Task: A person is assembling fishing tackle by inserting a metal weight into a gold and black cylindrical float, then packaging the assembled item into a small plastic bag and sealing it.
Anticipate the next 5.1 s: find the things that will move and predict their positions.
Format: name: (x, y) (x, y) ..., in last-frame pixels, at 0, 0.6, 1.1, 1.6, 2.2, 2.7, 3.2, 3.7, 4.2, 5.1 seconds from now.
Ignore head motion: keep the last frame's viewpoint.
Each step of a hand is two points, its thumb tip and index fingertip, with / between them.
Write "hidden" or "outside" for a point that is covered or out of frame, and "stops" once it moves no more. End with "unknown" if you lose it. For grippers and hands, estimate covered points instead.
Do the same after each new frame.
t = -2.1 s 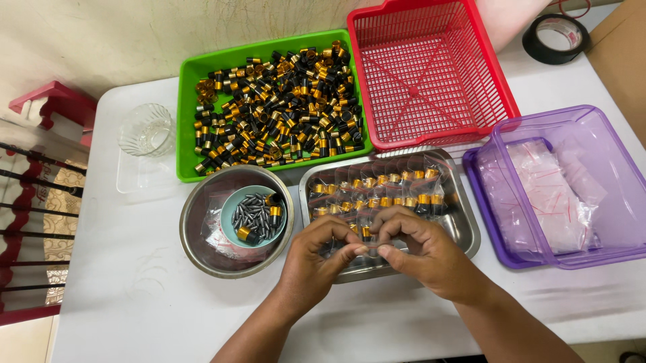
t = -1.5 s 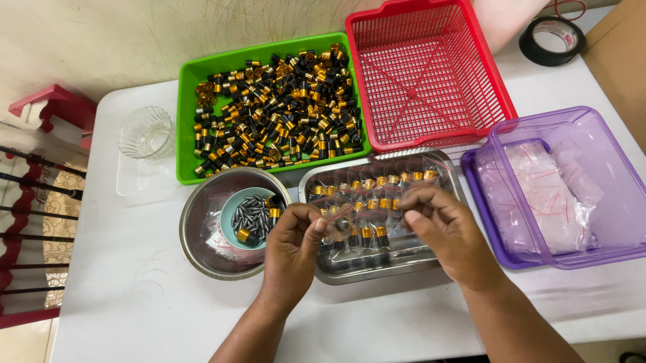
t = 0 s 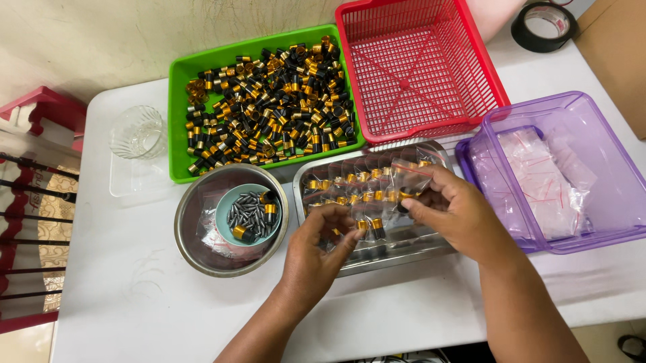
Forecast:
small clear bag containing a gold and black float: (408, 190) (389, 216) (386, 218) stops
left hand: (362, 239)/(350, 219) (373, 252)/(368, 237) (396, 281)/(383, 261) (397, 283)/(389, 258) (395, 278)/(383, 255) (394, 279)/(384, 257) (393, 277)/(378, 262) stops
right hand: (406, 210)/(399, 174) (391, 227)/(401, 199) (389, 225)/(397, 220) (391, 230)/(370, 213) (384, 242)/(377, 211) (389, 241)/(391, 225) (392, 246)/(388, 228) (392, 242)/(384, 212) (388, 244)/(381, 210) (384, 243)/(399, 230)

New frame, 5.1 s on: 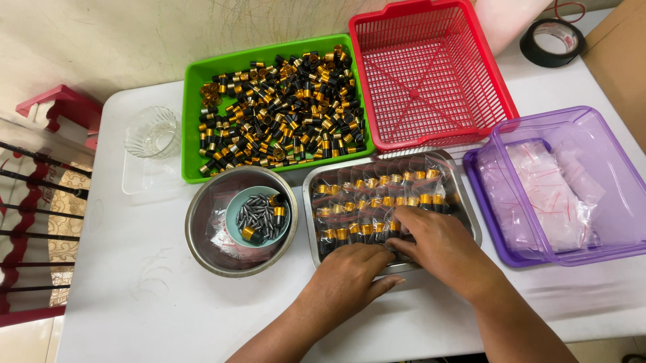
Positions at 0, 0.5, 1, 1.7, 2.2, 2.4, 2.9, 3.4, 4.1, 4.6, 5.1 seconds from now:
small clear bag containing a gold and black float: (394, 228) (392, 226) (377, 231) (377, 231) (377, 231) (377, 231) (377, 231) (377, 231) (377, 231) hidden hidden
gold and black cylindrical float: (276, 200) (276, 200) (276, 200) (276, 200) (276, 200) (276, 200) (276, 200) (278, 199) (343, 227) (364, 217) (360, 202)
left hand: (401, 284)/(390, 269) (393, 268)/(382, 267) (378, 254)/(378, 255) (226, 191)/(226, 192) (206, 195)/(202, 192) (214, 196)/(204, 189) (225, 195)/(214, 190) (284, 207)/(280, 197) (332, 235)/(334, 228) (358, 223)/(358, 211) (350, 194)/(364, 199)
right hand: (392, 250)/(406, 237) (386, 228)/(400, 233) (389, 226)/(401, 233) (385, 228)/(395, 238) (382, 229)/(392, 239) (380, 233)/(392, 241) (379, 232)/(390, 238) (374, 234)/(386, 237) (372, 257)/(380, 223) (372, 236)/(366, 213) (362, 213)/(356, 197)

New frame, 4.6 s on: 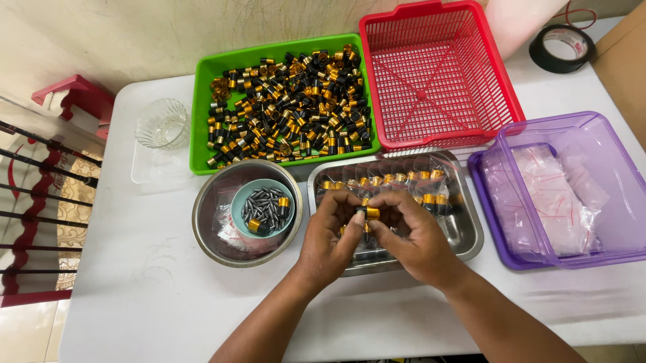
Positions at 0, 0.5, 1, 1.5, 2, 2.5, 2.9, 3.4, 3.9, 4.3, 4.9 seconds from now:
gold and black cylindrical float: (367, 213) (364, 198) (360, 207) (362, 211) (368, 206) (372, 205) (367, 210) (369, 211) (362, 209) (362, 211) (369, 211)
left hand: (361, 218)/(361, 207) (354, 190)/(368, 195) (353, 207)/(366, 208) (353, 211)/(365, 208) (358, 213)/(363, 204) (364, 220)/(363, 209) (358, 215)/(361, 207) (361, 215)/(364, 213) stops
right hand: (374, 232)/(369, 209) (365, 209)/(360, 193) (357, 225)/(355, 214) (361, 225)/(358, 212) (373, 226)/(369, 210) (381, 215)/(373, 210) (375, 223)/(370, 211) (368, 228)/(370, 213) (361, 229)/(357, 216) (364, 227)/(361, 212) (372, 226)/(371, 214)

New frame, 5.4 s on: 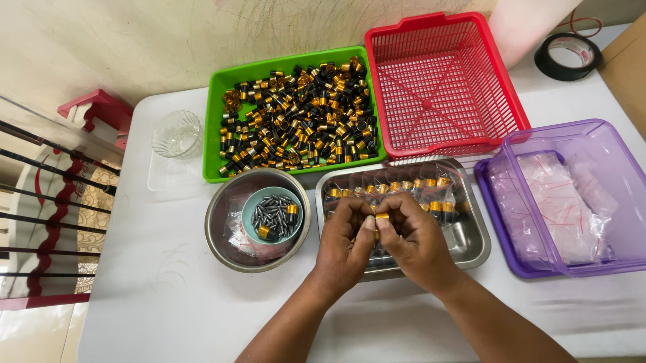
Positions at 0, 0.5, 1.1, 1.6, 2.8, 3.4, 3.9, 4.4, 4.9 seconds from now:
gold and black cylindrical float: (378, 217) (377, 219) (370, 227) (372, 222) (371, 227) (379, 207) (388, 203) (388, 208) (390, 201)
small clear zip bag: hidden hidden hidden hidden hidden hidden hidden (218, 203) (210, 178)
left hand: (370, 223)/(375, 219) (370, 221)/(379, 218) (366, 219)/(368, 227) (366, 224)/(370, 222) (368, 223)/(378, 223) (371, 220)/(376, 213) (213, 187)/(213, 192) (232, 200)/(221, 196) (188, 182)/(184, 186)
right hand: (385, 227)/(378, 220) (378, 232)/(375, 218) (372, 241)/(371, 226) (373, 241)/(375, 223) (369, 242)/(368, 230) (388, 218)/(381, 211) (393, 212)/(385, 201) (394, 217)/(384, 205) (396, 210)/(386, 200)

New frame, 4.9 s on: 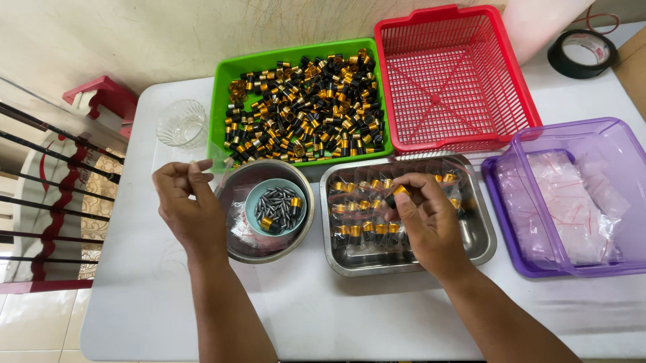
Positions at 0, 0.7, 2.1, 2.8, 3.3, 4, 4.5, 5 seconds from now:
gold and black cylindrical float: (397, 195) (384, 208) hidden hidden hidden hidden (397, 236) (397, 230)
small clear zip bag: (215, 166) (342, 199) (375, 218) (379, 218) (367, 221) (369, 222) (364, 217) (373, 210)
left hand: (192, 170)/(189, 173) (323, 196)/(320, 192) (395, 240)/(384, 198) (383, 237)/(374, 220) (382, 228)/(379, 221) (368, 229)/(380, 210) (381, 231)/(370, 201) (377, 236)/(379, 196)
right hand: (403, 204)/(392, 194) (386, 213)/(370, 213) (373, 217)/(389, 237) (405, 202)/(399, 211) (387, 225)/(371, 216) (385, 225)/(368, 226) (376, 236)/(367, 235) (375, 221)/(379, 238)

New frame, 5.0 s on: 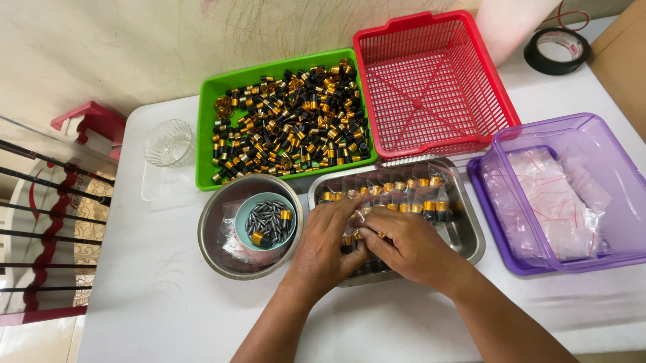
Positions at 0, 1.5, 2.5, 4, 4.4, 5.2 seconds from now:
gold and black cylindrical float: (382, 237) (399, 194) (384, 190) (369, 209) (365, 215) (356, 224)
right hand: (359, 229)/(365, 246) (399, 210)/(382, 190) (394, 203)/(387, 183) (379, 218)/(385, 210) (373, 224)/(380, 217) (354, 238)/(362, 231)

